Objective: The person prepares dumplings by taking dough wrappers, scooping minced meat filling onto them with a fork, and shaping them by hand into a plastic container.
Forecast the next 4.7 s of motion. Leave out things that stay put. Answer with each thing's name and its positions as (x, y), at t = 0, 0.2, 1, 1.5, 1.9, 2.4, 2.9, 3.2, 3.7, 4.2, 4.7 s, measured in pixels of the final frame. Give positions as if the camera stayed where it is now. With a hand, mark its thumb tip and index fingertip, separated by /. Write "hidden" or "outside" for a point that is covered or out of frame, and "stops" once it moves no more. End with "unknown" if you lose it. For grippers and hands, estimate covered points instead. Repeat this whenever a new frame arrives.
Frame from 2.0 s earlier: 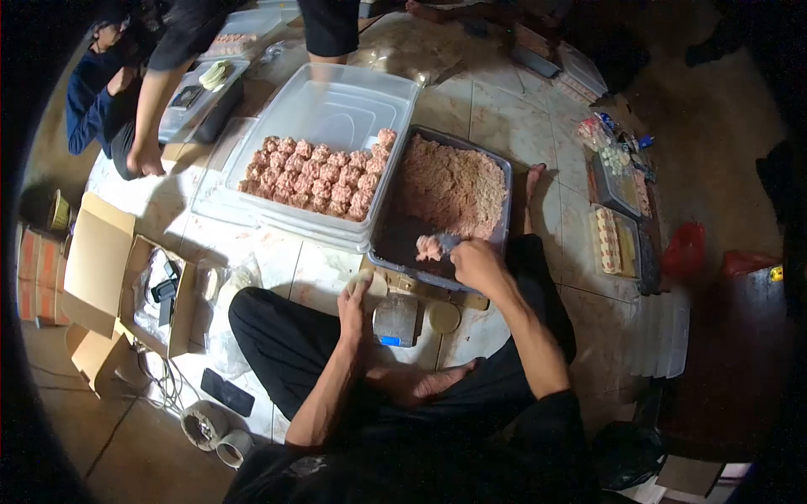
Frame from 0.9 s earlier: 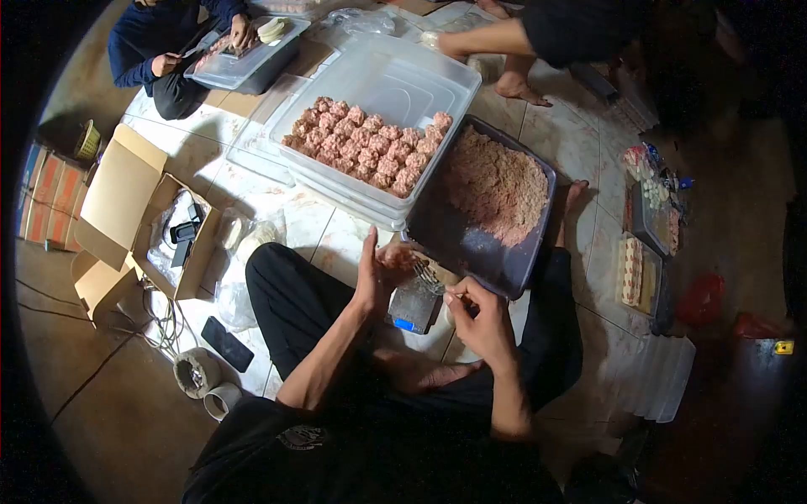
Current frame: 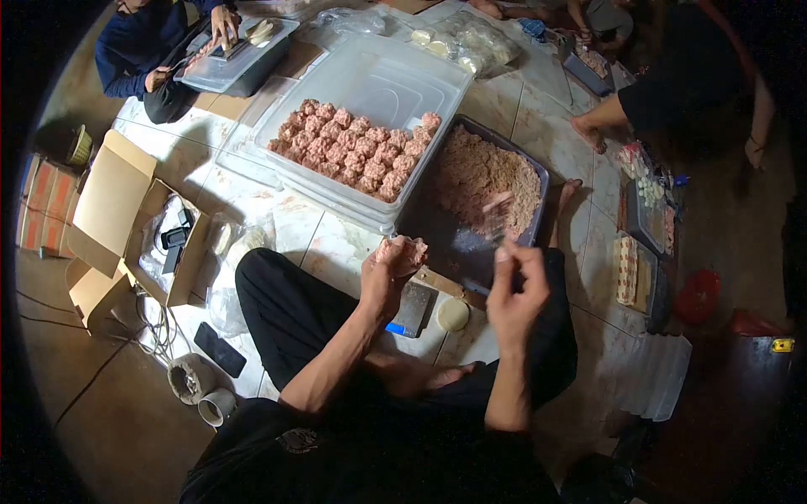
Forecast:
metal fork with blue handle: (501, 239) (485, 253) (424, 286) (440, 263) (497, 272) (440, 300) (447, 314) (465, 319) (453, 324) (488, 303) (433, 299)
dumpling wrapper with meat filling: (401, 255) (396, 255) (387, 274) (406, 286) (411, 280) (407, 289) (416, 294) (391, 277) (430, 282) (402, 268) (415, 272)
left hand: (399, 238)/(414, 239) (365, 236)/(403, 234) (347, 242)/(395, 258) (380, 242)/(432, 272) (428, 290)/(424, 267) (438, 302)/(426, 282) (450, 319)/(430, 287) (441, 311)/(421, 282) (458, 301)/(441, 278) (439, 285)/(414, 272) (424, 274)/(413, 263)
right hand: (500, 252)/(502, 248) (493, 260)/(496, 261) (430, 303)/(433, 300) (434, 279)/(442, 277) (481, 281)/(477, 280) (459, 317)/(457, 314) (453, 331)/(450, 325) (462, 331)/(458, 326) (460, 323)/(456, 320) (487, 318)/(489, 318) (451, 304)/(456, 311)

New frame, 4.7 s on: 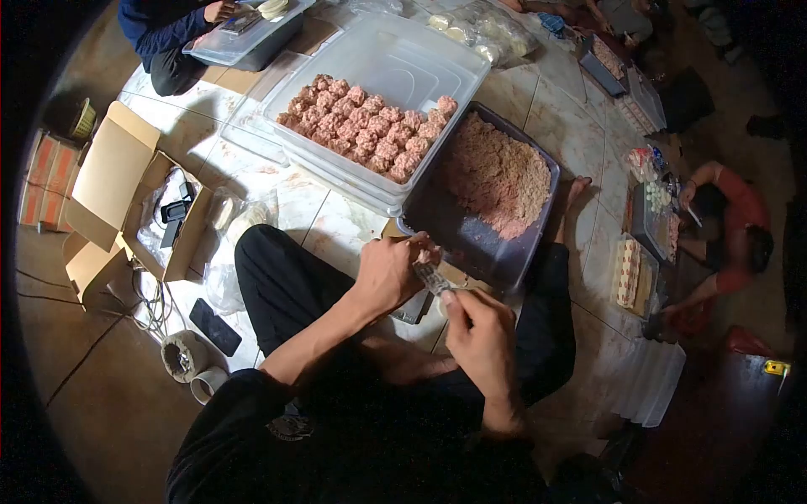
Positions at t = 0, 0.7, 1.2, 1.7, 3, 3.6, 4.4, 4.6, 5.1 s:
metal fork with blue handle: (441, 286) (443, 289) (446, 282) (498, 230) (441, 287) (448, 294) (459, 288) (469, 285) (533, 290)
dumpling wrapper with meat filling: (422, 257) (424, 263) (427, 260) (391, 239) (422, 262) (418, 271) (419, 271) (427, 272) (410, 275)
left hand: (431, 260)/(421, 248) (435, 271)/(429, 259) (426, 272)/(426, 251) (419, 251)/(397, 248) (422, 265)/(417, 255) (435, 295)/(434, 283) (429, 286)/(430, 267) (431, 290)/(431, 273) (429, 293)/(419, 274)
right hand: (459, 293)/(463, 300) (473, 292)/(478, 292) (462, 287)/(469, 288) (499, 233)/(501, 233) (460, 291)/(466, 290) (469, 301)/(473, 294) (460, 302)/(467, 298) (485, 293)/(492, 291) (509, 294)/(521, 285)

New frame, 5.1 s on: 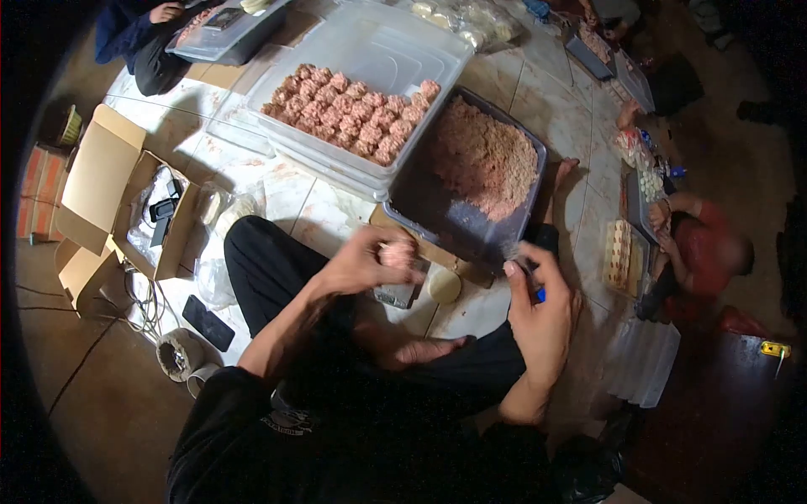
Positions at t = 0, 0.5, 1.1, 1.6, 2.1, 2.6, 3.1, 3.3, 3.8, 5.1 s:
metal fork with blue handle: (522, 267) (439, 276) (447, 272) (474, 166) (464, 196) (450, 245) (451, 249) (428, 250) (466, 210) (413, 258)
dumpling wrapper with meat filling: (397, 256) (377, 267) (412, 269) (404, 270) (397, 272) stops
dumpling wrapper with meat filling: (444, 286) (440, 286) (443, 277) (378, 268) (388, 224) (432, 229) (388, 220) (383, 224) (367, 225) (389, 242)
left hand: (417, 274)/(407, 256) (412, 273)/(392, 273) (416, 248)/(429, 246) (373, 246)/(390, 245) (381, 204)/(393, 205) (409, 202)/(437, 216) (357, 197)/(402, 206) (354, 196)/(403, 211) (347, 203)/(383, 210) (354, 207)/(405, 220)
right hand: (498, 271)/(510, 262) (438, 292)/(446, 291) (452, 274)/(456, 272) (473, 176)/(477, 177) (470, 205)/(470, 208) (457, 249)/(459, 249) (452, 258)/(454, 263) (427, 251)/(433, 255) (462, 220)/(463, 223) (423, 269)/(430, 276)

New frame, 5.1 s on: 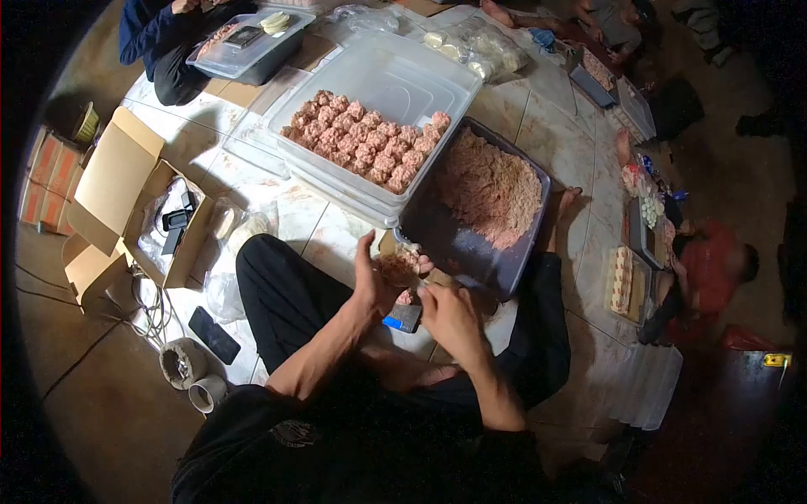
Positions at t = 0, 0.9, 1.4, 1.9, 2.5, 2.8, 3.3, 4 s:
metal fork with blue handle: (421, 282) (481, 266) (462, 291) (460, 288) (446, 306) (442, 311) (436, 293) (454, 278)
dumpling wrapper with meat filling: (398, 266) (414, 260) (418, 267) (419, 264) (422, 271) (419, 270) (423, 273) (399, 270)
left hand: (366, 232)/(414, 246) (430, 272)/(425, 248) (447, 297)/(437, 264) (445, 295)/(431, 268) (448, 296)/(431, 273) (448, 288)/(431, 270) (425, 284)/(417, 266) (431, 289)/(419, 269)
right hand: (430, 292)/(437, 300) (469, 276)/(465, 270) (467, 302)/(466, 296) (467, 306)/(466, 303) (454, 311)/(451, 305) (451, 314)/(452, 311) (455, 298)/(461, 306) (465, 289)/(468, 298)

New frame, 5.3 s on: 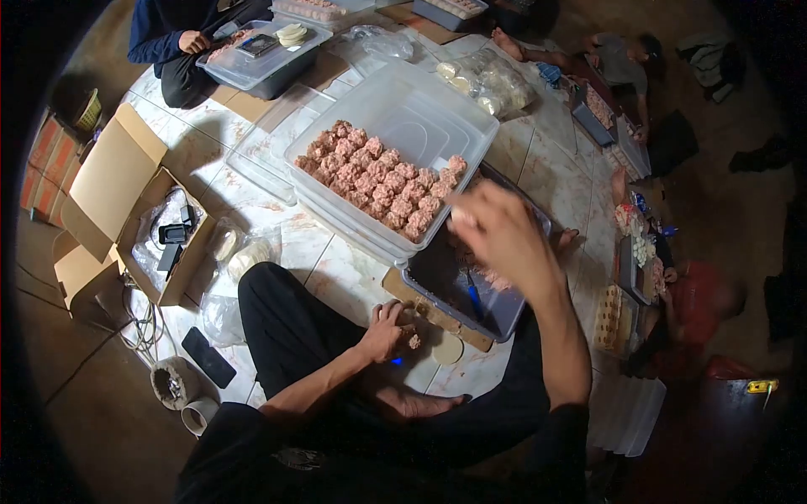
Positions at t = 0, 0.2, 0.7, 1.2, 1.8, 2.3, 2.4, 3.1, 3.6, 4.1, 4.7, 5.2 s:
metal fork with blue handle: (470, 285) (470, 285) (470, 285) (470, 285) (470, 285) (470, 285) (470, 285) (480, 237) (484, 234) (446, 316) (471, 247) (418, 317)
dumpling wrapper with meat filling: (459, 217) (423, 150) (432, 166) stops
dumpling wrapper with meat filling: (412, 340) (410, 339) (405, 337) (409, 334) (435, 130) (442, 156) stops
dumpling wrapper with meat filling: hidden hidden (448, 349) (448, 349) (448, 349) (448, 349) (448, 349) (447, 345) (415, 324) (429, 293) (360, 302) (395, 300)
left hand: (401, 349)/(412, 326) (408, 343)/(407, 317) (364, 285)/(366, 295) (379, 302)/(376, 301) (378, 297)/(378, 297) (397, 313)/(396, 312) (427, 343)/(428, 334) (441, 351)/(446, 346) (406, 309)/(419, 311) (443, 300)/(440, 287) (352, 279)/(378, 282) (362, 274)/(403, 284)
right hand: (461, 220)/(460, 198) (416, 152)/(429, 147) (433, 253)/(433, 230) (410, 334)/(411, 326) (412, 130)/(445, 143) (467, 196)/(473, 182) (472, 259)/(483, 251) (456, 244)/(460, 245) (463, 230)/(462, 236) (451, 318)/(450, 320) (452, 251)/(458, 246) (431, 331)/(431, 327)

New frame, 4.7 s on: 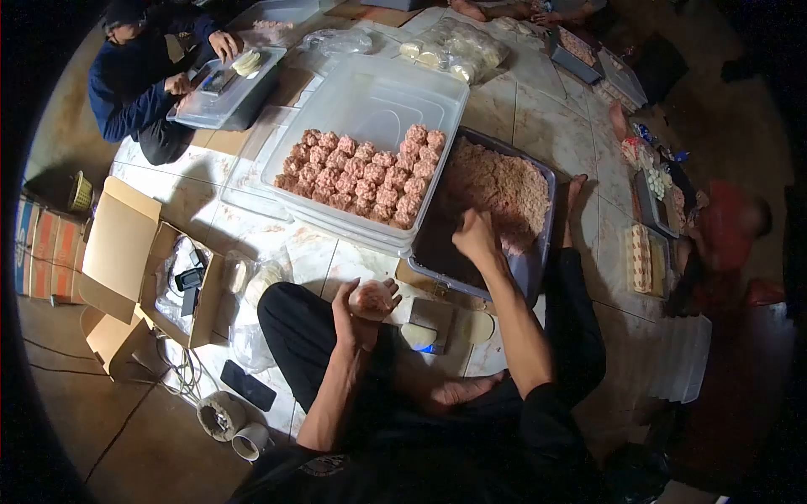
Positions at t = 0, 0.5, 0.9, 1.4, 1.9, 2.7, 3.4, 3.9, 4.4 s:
metal fork with blue handle: (475, 218) (430, 304) (429, 311) (465, 276) (477, 320) (468, 329) (491, 323) (470, 333) (495, 291)
dumpling wrapper with meat filling: (371, 300) (403, 291) (405, 290) (437, 306) (443, 308) (434, 296) stops
left hand: (357, 280)/(386, 277) (365, 272)/(408, 273) (359, 276)/(409, 266) (430, 304)/(440, 294) (456, 319)/(448, 291) (468, 326)/(441, 275) (474, 325)/(448, 299) (446, 307)/(435, 293) (447, 305)/(439, 287)
right hand: (457, 227)/(462, 221) (444, 315)/(444, 310) (443, 321)/(446, 317) (454, 293)/(456, 301) (472, 316)/(466, 310) (492, 336)/(489, 326) (492, 334)/(489, 331) (475, 338)/(481, 336) (499, 296)/(497, 303)

